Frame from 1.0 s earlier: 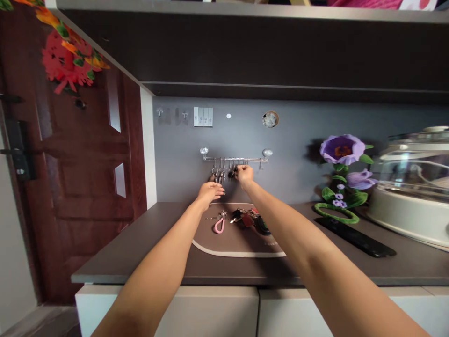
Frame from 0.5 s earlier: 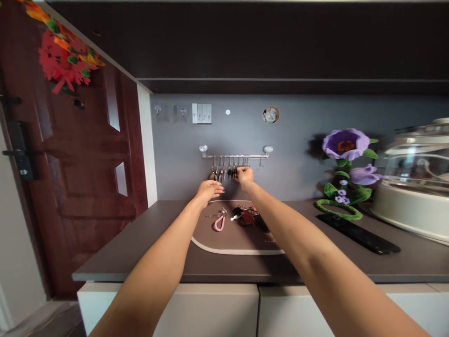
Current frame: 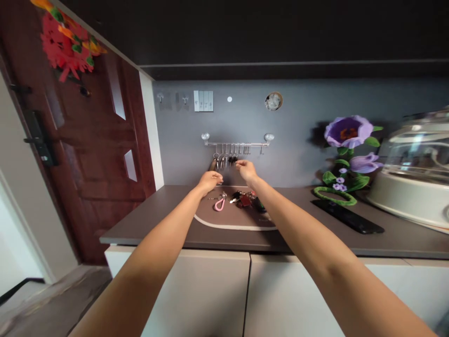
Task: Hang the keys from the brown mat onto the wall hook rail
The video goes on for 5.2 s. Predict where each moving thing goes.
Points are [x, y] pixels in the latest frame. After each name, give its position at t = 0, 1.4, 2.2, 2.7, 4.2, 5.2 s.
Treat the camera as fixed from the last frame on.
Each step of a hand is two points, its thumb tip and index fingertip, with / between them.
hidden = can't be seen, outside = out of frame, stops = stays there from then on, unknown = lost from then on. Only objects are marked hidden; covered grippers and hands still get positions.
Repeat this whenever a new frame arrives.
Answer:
keys with pink loop strap: [220, 202] [219, 202] [217, 192] [219, 187] [230, 188] [242, 164]
left hand: [222, 179]/[223, 179] [220, 192]/[221, 194] [220, 181]/[219, 183] [220, 179]/[220, 181] [224, 176]/[225, 177] [227, 183]/[229, 186]
right hand: [237, 165]/[234, 164] [232, 188]/[229, 188] [223, 184]/[222, 181] [225, 184]/[222, 179] [229, 178]/[229, 180] [245, 152]/[243, 154]

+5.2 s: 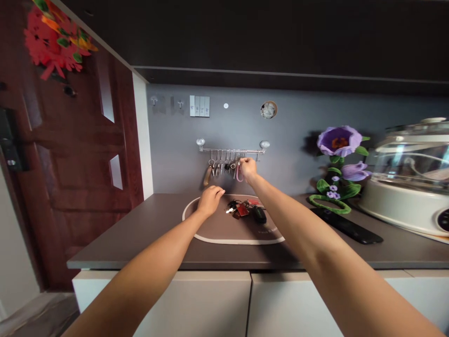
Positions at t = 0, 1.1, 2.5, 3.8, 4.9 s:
keys with brown strap and round black fob: [233, 206] [233, 206] [233, 206] [228, 203] [232, 197]
left hand: [223, 191]/[225, 194] [224, 193]/[225, 196] [230, 201]/[232, 198] [219, 203]/[225, 203] [223, 194]/[225, 189]

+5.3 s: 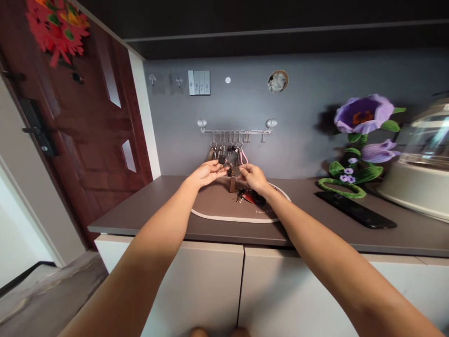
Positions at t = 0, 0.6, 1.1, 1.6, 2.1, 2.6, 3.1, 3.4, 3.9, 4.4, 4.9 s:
keys with brown strap and round black fob: [229, 172] [231, 166] [232, 162] [238, 170] [242, 171] [246, 169] [248, 155] [247, 153] [246, 154] stops
left hand: [220, 168]/[222, 161] [220, 163]/[222, 157] [225, 166]/[227, 161] [225, 165]/[227, 162] [234, 175]/[237, 174] [233, 169]/[236, 174] stops
right hand: [240, 168]/[238, 169] [237, 165]/[235, 163] [236, 166]/[238, 167] [242, 160]/[244, 164] [246, 157]/[247, 161] [250, 154]/[248, 160] [249, 137]/[248, 144] [248, 136]/[247, 142] [248, 137]/[246, 144] [247, 142]/[245, 147] [248, 147]/[248, 147]

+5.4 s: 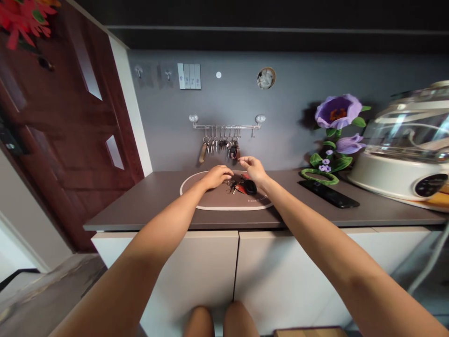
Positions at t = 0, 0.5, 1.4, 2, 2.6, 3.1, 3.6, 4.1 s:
bunch of silver keys with black key head: [233, 183] [233, 185] [233, 185] [230, 173] [228, 167] [232, 167] stops
left hand: [231, 176]/[234, 176] [232, 183]/[239, 182] [230, 184]/[230, 185] [227, 172]/[226, 173] [225, 163]/[226, 163] [229, 164]/[231, 164] stops
right hand: [241, 162]/[239, 161] [242, 169]/[239, 169] [241, 169]/[238, 168] [242, 167]/[239, 167] [236, 166]/[233, 166] [233, 168]/[231, 167] [233, 171]/[232, 170] [236, 165]/[235, 166]

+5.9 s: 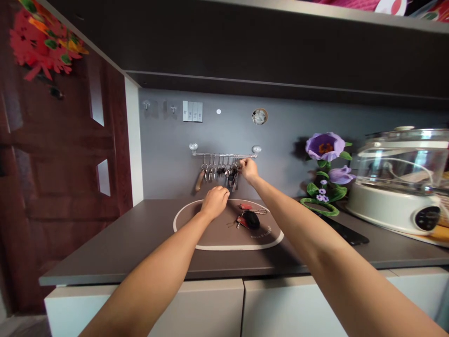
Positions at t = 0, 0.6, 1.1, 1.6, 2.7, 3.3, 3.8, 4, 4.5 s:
keys with red tag and large black fob: [248, 220] [248, 220] [248, 220] [248, 220] [249, 219] [244, 215] [243, 213] stops
left hand: [228, 193]/[229, 196] [228, 193]/[228, 197] [228, 194]/[230, 197] [238, 201]/[240, 202] [241, 211]/[239, 215] [235, 198]/[235, 203] [231, 192]/[233, 195] [231, 190]/[232, 192] [235, 188]/[237, 190]
right hand: [241, 161]/[238, 164] [241, 163]/[238, 167] [241, 168]/[238, 170] [248, 184]/[246, 185] [251, 203]/[247, 203] [250, 203]/[246, 203] [250, 204]/[245, 204] [248, 203]/[244, 202] [244, 201]/[241, 199]

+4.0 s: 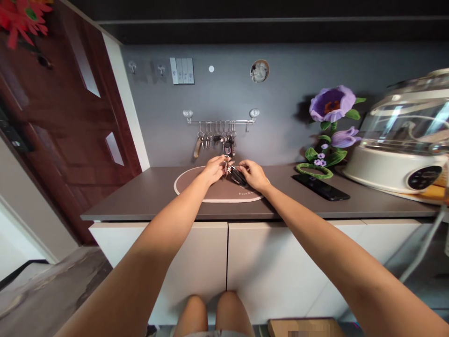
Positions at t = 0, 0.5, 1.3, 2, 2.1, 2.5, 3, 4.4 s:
keys with red tag and large black fob: [234, 173] [234, 171] [237, 167] [241, 151] [242, 149] [244, 142] [242, 141] [236, 148]
right hand: [241, 167]/[238, 166] [236, 165]/[234, 163] [243, 155]/[242, 159] [245, 136]/[244, 140] [246, 134]/[244, 137] [246, 128]/[244, 131] [242, 129]/[239, 130] [245, 146]/[243, 145]

